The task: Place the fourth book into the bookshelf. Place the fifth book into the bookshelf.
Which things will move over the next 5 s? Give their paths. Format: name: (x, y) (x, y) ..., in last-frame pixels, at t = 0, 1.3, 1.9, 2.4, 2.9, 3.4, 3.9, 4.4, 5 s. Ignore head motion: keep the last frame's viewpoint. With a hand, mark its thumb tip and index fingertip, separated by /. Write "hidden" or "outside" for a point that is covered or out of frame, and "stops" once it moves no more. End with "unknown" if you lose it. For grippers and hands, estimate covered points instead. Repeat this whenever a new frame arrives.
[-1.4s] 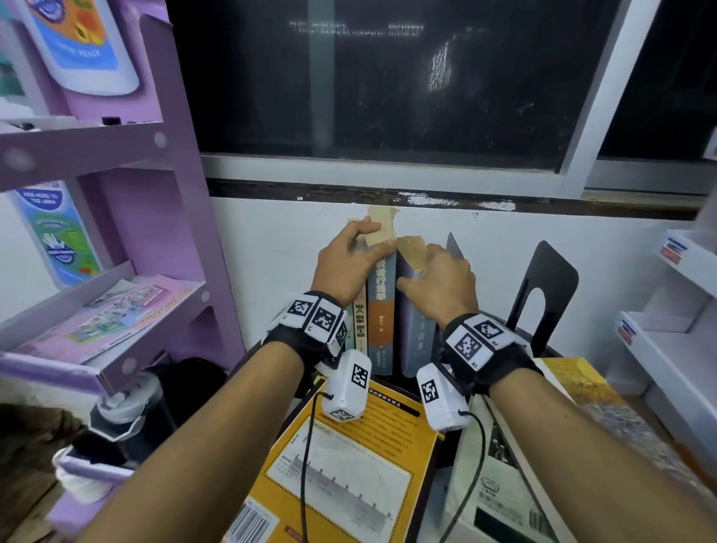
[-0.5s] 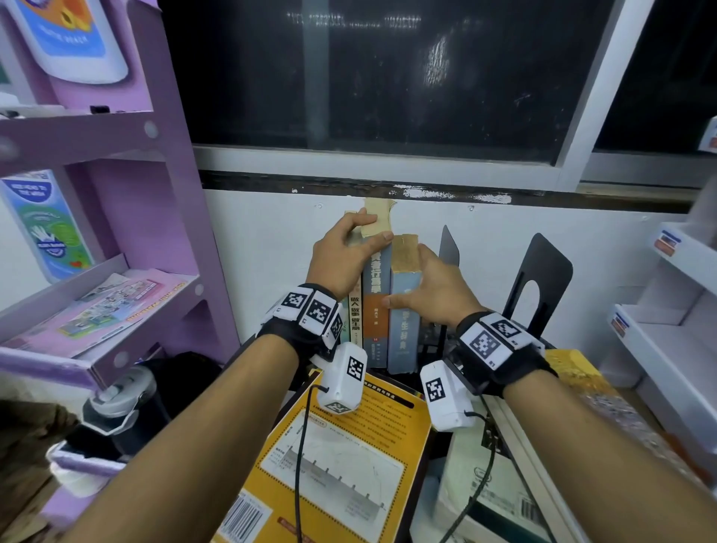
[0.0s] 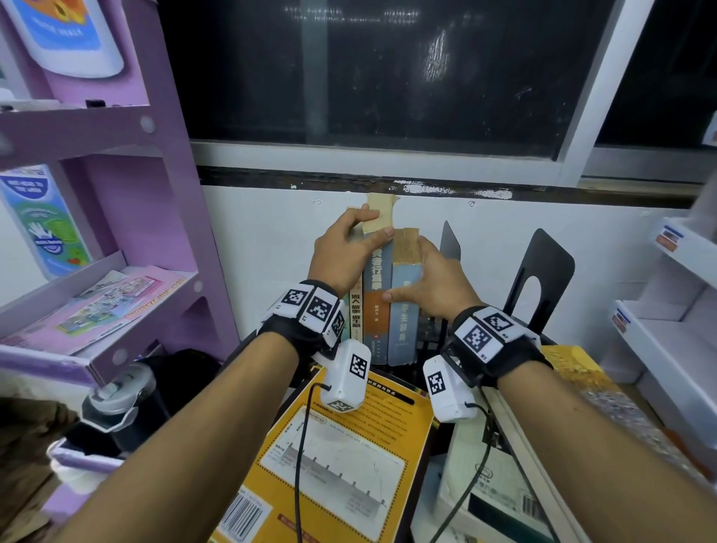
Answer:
thick light blue book: (406, 302) (421, 305) stops
book with white and yellow painting cover: (594, 409) (594, 409) (594, 409) (594, 409) (576, 442) (593, 443) (591, 374) (571, 369) (589, 397)
left hand: (387, 226)/(377, 213) (383, 247)/(382, 227) (505, 334)/(471, 307) (537, 385)/(460, 340) (516, 373)/(465, 358) (527, 369)/(488, 342) (540, 309)/(512, 254) (563, 285)/(511, 255) (560, 313)/(543, 270)
right hand: (381, 295)/(411, 243) (449, 316)/(455, 288) (581, 376)/(591, 342) (623, 419)/(628, 393) (645, 457)/(655, 444) (643, 450)/(645, 411) (626, 395)/(649, 304) (596, 387)/(654, 294) (665, 366)/(631, 287)

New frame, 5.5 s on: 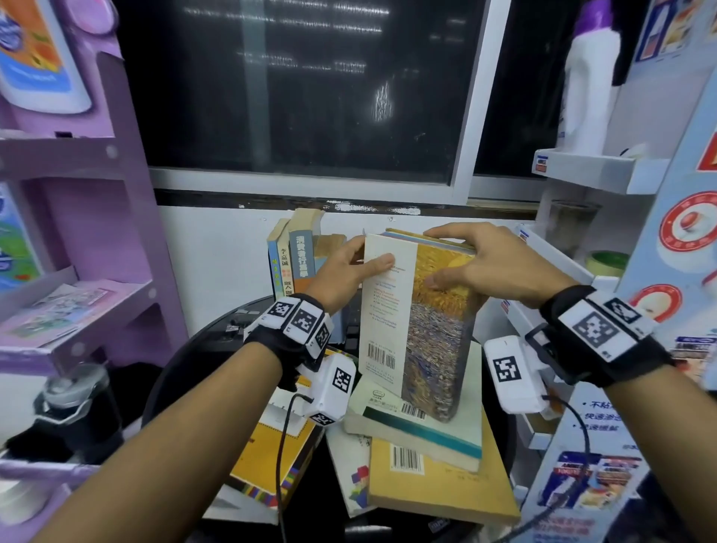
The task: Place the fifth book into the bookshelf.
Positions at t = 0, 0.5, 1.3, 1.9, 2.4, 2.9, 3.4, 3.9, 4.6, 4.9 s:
book with white and yellow painting cover: (417, 321) (392, 276) (381, 245) (356, 261) (344, 266) (341, 272) (344, 269) stops
left hand: (388, 256)/(389, 247) (307, 229)/(292, 214) (327, 246)/(289, 218) (329, 248)/(292, 221) (330, 248)/(294, 222) (330, 248)/(294, 220) (329, 249)/(295, 220) (334, 250)/(300, 222) (334, 254)/(300, 220) (325, 258)/(298, 220)
right hand: (425, 281)/(423, 235) (407, 239)/(415, 202) (389, 214)/(402, 183) (359, 227)/(371, 216) (348, 226)/(360, 215) (334, 231)/(355, 232) (340, 285)/(350, 225) (338, 280)/(347, 223) (337, 272)/(347, 222) (341, 272)/(348, 225)

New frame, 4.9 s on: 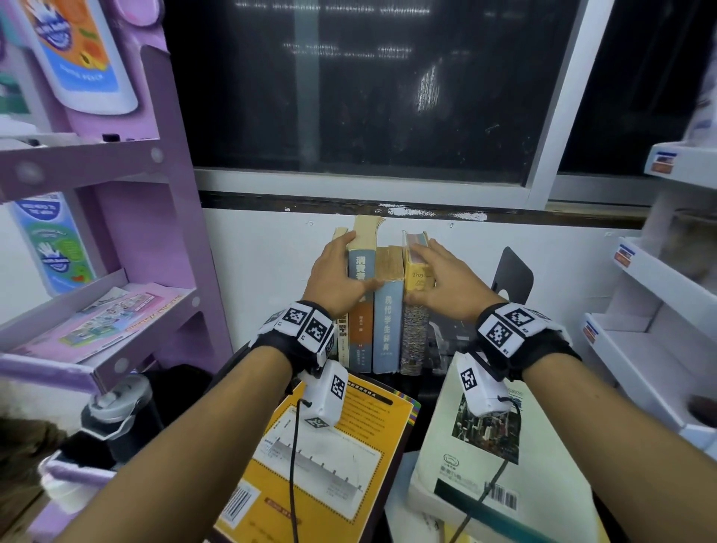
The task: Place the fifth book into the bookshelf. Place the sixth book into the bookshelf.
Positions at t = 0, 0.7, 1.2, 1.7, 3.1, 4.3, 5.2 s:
book with white and yellow painting cover: (416, 308) (426, 356) stops
orange-yellow book with black spine: (317, 459) (317, 459) (317, 459) (310, 464) (307, 460) (306, 396) (384, 395)
left hand: (384, 281)/(353, 234) (363, 312)/(340, 262) (321, 393)/(306, 357) (303, 458)/(296, 394) (285, 456)/(303, 388) (268, 287)/(280, 279) (322, 260)/(332, 254)
right hand: (403, 298)/(411, 241) (400, 325)/(411, 266) (353, 404)/(383, 346) (351, 449)/(384, 384) (367, 400)/(378, 362) (309, 353)/(317, 269) (402, 310)/(407, 254)

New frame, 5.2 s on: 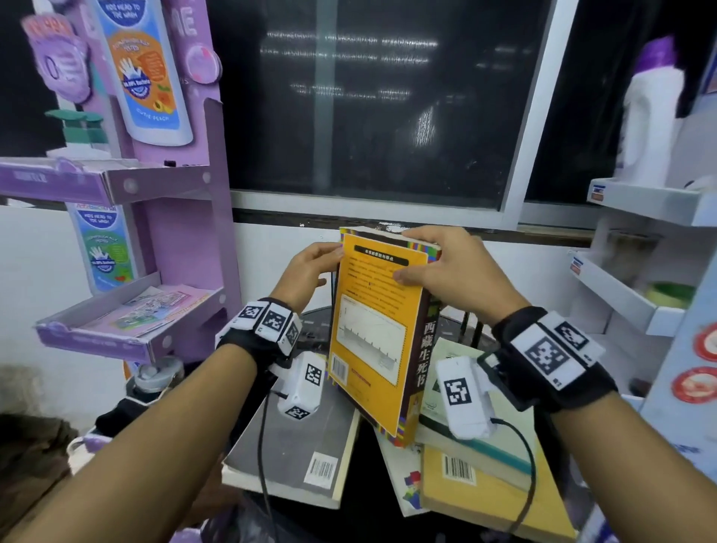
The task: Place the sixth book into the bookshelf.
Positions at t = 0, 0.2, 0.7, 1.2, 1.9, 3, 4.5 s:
orange-yellow book with black spine: (381, 334) (426, 322) (483, 297) (463, 261) (432, 258) (423, 271) (447, 287)
left hand: (340, 248)/(346, 246) (369, 253)/(371, 247) (422, 252)/(416, 241) (425, 254)/(416, 244) (426, 257)/(418, 246) (426, 259)/(418, 247) (419, 281)/(419, 268)
right hand: (393, 270)/(397, 238) (436, 260)/(444, 227) (486, 246)/(494, 223) (465, 225)/(478, 210) (432, 237)/(437, 230) (422, 239)/(424, 243) (438, 272)/(444, 258)

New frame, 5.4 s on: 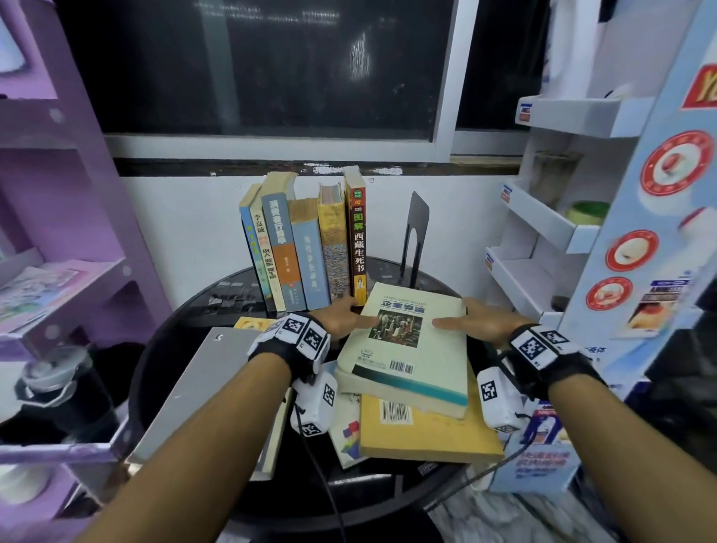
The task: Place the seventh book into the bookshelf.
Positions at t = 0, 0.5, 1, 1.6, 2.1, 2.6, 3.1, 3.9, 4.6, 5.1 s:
pale green book with teal stripe: (406, 345) (407, 346) (408, 343) (399, 297) (394, 280) (394, 285) (407, 289) (418, 247) (390, 225) (378, 230)
left hand: (378, 320)/(356, 303) (387, 327)/(377, 320) (385, 328)/(378, 313) (364, 288)/(360, 246) (363, 267)/(352, 226) (371, 205)/(358, 196) (394, 201)/(382, 197) (370, 192)/(356, 174) (362, 194)/(360, 180) (356, 199)/(357, 180)
right hand: (430, 329)/(443, 324) (432, 337)/(434, 326) (428, 330)/(441, 318) (435, 255)/(461, 227) (424, 224)/(447, 212) (384, 248)/(388, 191) (418, 240)/(418, 187) (428, 203)/(427, 171) (387, 194)/(398, 166) (370, 197)/(378, 169)

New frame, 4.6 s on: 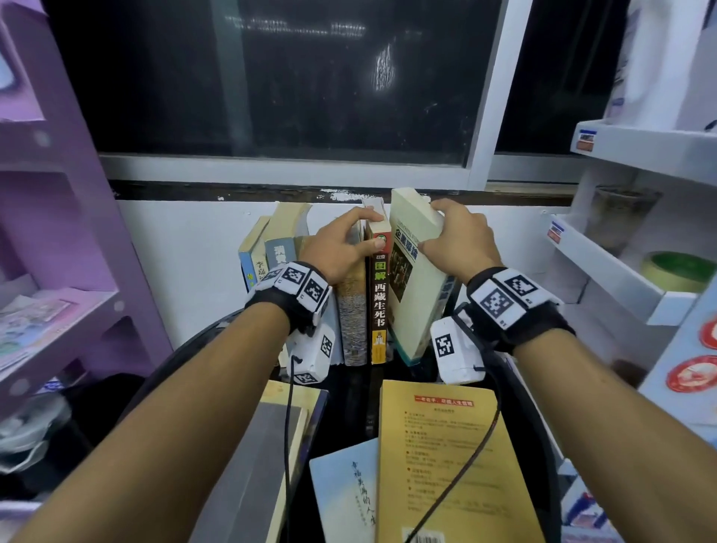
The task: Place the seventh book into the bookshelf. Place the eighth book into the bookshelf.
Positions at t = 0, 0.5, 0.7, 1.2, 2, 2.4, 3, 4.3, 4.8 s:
pale green book with teal stripe: (419, 278) (402, 279) (400, 281) (398, 289) (395, 293) (392, 293) (393, 291) (387, 310) (387, 310)
left hand: (387, 241)/(385, 222) (379, 244)/(381, 221) (381, 243)/(381, 220) (383, 244)/(383, 220) (379, 241)/(378, 219) (378, 242)/(377, 221) (380, 242)/(380, 220) (267, 356)/(266, 331) (209, 432)/(195, 406)
right hand: (418, 242)/(432, 206) (396, 241)/(406, 206) (397, 245)/(400, 214) (395, 270)/(393, 219) (387, 292)/(391, 221) (387, 287)/(389, 219) (384, 285)/(397, 219) (314, 355)/(329, 308) (226, 442)/(266, 369)

